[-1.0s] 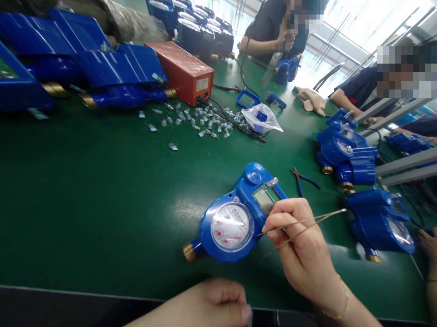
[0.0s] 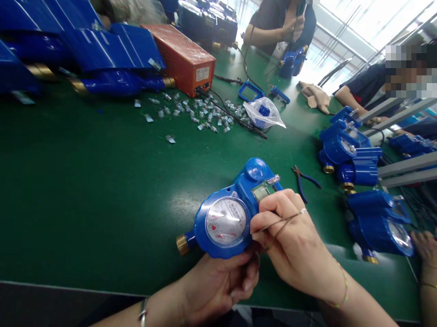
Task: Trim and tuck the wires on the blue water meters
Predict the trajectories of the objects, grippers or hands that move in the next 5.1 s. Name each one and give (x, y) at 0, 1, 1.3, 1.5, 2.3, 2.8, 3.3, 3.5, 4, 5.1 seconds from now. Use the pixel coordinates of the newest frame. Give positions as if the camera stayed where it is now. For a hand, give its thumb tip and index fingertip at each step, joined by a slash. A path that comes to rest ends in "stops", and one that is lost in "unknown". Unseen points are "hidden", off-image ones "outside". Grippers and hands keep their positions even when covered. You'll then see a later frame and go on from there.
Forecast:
blue water meter: (236, 211) (236, 208) (234, 207) (234, 207) (235, 205) (233, 206) (234, 200) (232, 204) stops
brass tweezers: (281, 225) (358, 192) (351, 214) (324, 222) (307, 227) (297, 203) (316, 225) (317, 230) (304, 237) (295, 208)
left hand: (255, 252)/(251, 262) (261, 237)/(271, 242) (273, 228)/(279, 224) (273, 223)/(278, 219) (274, 221)/(281, 218) (277, 222)/(281, 224) (276, 219)/(282, 220) (275, 220)/(280, 220) (277, 222)/(279, 217) (276, 224)/(282, 225)
right hand: (260, 228)/(255, 237) (327, 201)/(314, 205) (313, 213)/(303, 214) (301, 217)/(292, 215) (289, 223)/(281, 214) (282, 208)/(278, 215) (294, 219)/(285, 215) (291, 221)/(283, 215) (289, 228)/(281, 219) (282, 214)/(280, 222)

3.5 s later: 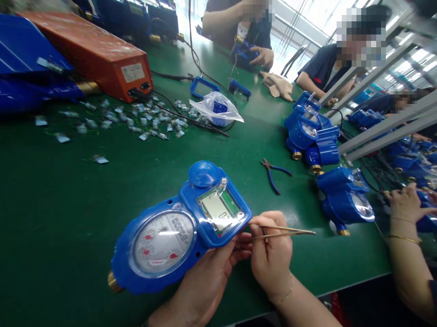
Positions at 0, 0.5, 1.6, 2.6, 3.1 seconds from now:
brass tweezers: (283, 232) (271, 243) (262, 212) (265, 207) (266, 202)
left hand: (241, 232)/(248, 229) (242, 234)/(245, 227) (242, 236)/(249, 235) (164, 166)/(159, 173) (225, 101)/(219, 102)
right hand: (257, 228)/(248, 225) (256, 237)/(246, 229) (249, 221)/(248, 230) (254, 210)/(247, 217) (253, 204)/(244, 210)

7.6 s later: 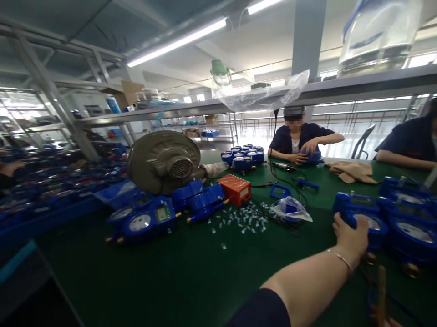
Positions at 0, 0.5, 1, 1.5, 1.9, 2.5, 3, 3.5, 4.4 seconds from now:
blue water meter: (207, 203) (204, 202) (208, 203) (235, 265) (281, 296) (284, 299) stops
blue-handled cutting pliers: hidden hidden (381, 299) (382, 291) (380, 282) outside outside outside outside
small wired seal tag: hidden hidden hidden (258, 308) outside outside outside outside outside
left hand: (370, 220)/(347, 209) (216, 202)/(211, 192) (214, 208)/(208, 198) (231, 289)/(228, 266) (278, 326)/(282, 310) outside outside outside outside

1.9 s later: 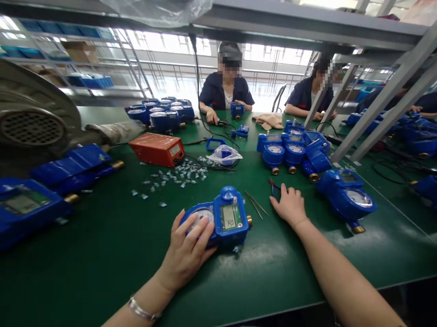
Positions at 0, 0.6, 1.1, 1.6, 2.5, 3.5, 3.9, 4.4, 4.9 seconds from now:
blue water meter: (215, 222) (218, 223) (218, 223) (219, 223) (220, 225) (220, 223) (221, 224) (221, 221) (219, 230)
blue-handled cutting pliers: (275, 189) (278, 265) (269, 274) (271, 270) (269, 261) (270, 267) (270, 267) (272, 275) (269, 225)
small wired seal tag: (237, 249) (238, 250) (240, 251) (240, 249) (240, 252) (235, 253) (235, 256) (233, 256) (233, 269)
left hand: (216, 241)/(215, 228) (234, 259)/(240, 255) (245, 251)/(248, 253) (239, 246)/(247, 265) (237, 247)/(247, 260) (235, 244)/(243, 262) (236, 248)/(242, 265) (233, 246)/(240, 264) (229, 256)/(240, 275)
right hand: (271, 197)/(284, 186) (300, 278)/(264, 263) (289, 284)/(257, 272) (278, 274)/(261, 264) (270, 260)/(263, 262) (262, 285)/(264, 281) (259, 282)/(263, 281) (266, 294)/(264, 282) (251, 237)/(256, 221)

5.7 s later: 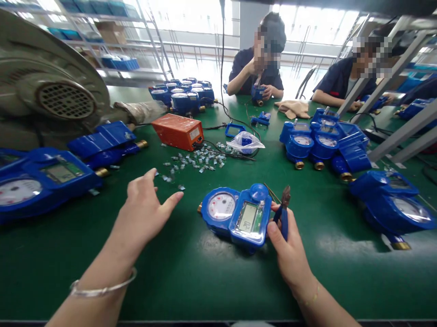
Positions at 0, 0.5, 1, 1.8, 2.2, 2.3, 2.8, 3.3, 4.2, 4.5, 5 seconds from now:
blue water meter: (237, 214) (239, 210) (233, 205) (232, 207) (233, 207) (233, 207) (236, 208) (238, 208) (238, 208) (237, 209) (245, 233)
blue-handled cutting pliers: (283, 210) (289, 208) (275, 226) (270, 269) (266, 257) (265, 256) (263, 256) (262, 260) (260, 265) (266, 287) (282, 254)
small wired seal tag: hidden hidden (244, 246) (239, 245) (241, 246) (240, 246) (241, 246) (241, 249) (239, 252) (238, 254) hidden
left hand: (181, 191)/(159, 177) (248, 236)/(239, 207) (207, 231)/(215, 207) (241, 248)/(248, 259) (239, 246)/(248, 259) (239, 246)/(248, 258) (234, 246)/(243, 252) (236, 251)/(245, 250) (234, 250)/(244, 252) (231, 252)/(239, 263) (224, 257)/(227, 258)
right hand: (272, 224)/(273, 208) (279, 216)/(275, 214) (262, 237)/(264, 228) (275, 297)/(261, 265) (268, 276)/(268, 275) (267, 274)/(267, 271) (264, 279)/(260, 265) (263, 278)/(263, 276) (254, 282)/(261, 282) (264, 313)/(263, 291) (275, 271)/(274, 251)

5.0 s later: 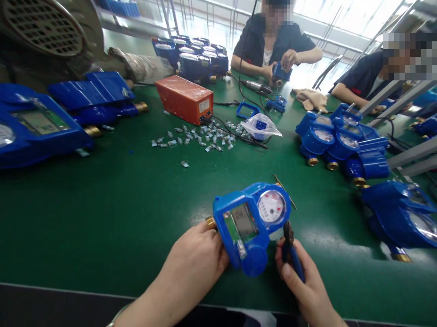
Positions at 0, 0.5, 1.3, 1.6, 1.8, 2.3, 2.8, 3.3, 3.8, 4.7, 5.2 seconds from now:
blue water meter: (251, 223) (248, 223) (239, 201) (240, 193) (240, 191) (241, 190) (247, 196) (246, 200) (245, 202) (245, 198) (249, 193)
brass tweezers: (285, 191) (285, 191) (285, 191) (285, 191) (285, 191) (285, 195) (330, 212) (293, 201) (278, 189) (256, 177) (286, 179)
blue-handled cutting pliers: (290, 250) (291, 242) (268, 179) (308, 172) (297, 176) (299, 178) (299, 178) (299, 178) (299, 178) (299, 178) hidden
left hand: (228, 244)/(229, 244) (225, 246)/(226, 248) (151, 160)/(155, 161) (193, 162)/(194, 144) (245, 226)/(218, 177) (241, 226)/(223, 179) (229, 227)/(231, 177) (258, 257)/(264, 260) (266, 237)/(269, 242) (261, 220)/(273, 232) (249, 256)/(260, 259)
right hand: (282, 265)/(278, 244) (264, 246)/(286, 222) (252, 189)/(266, 172) (289, 179)/(302, 170) (290, 182)/(303, 173) (291, 200)/(285, 203) (301, 208)/(300, 207) (276, 205)/(272, 203) (272, 207)/(265, 209) (263, 198)/(259, 206) (275, 188)/(271, 197)

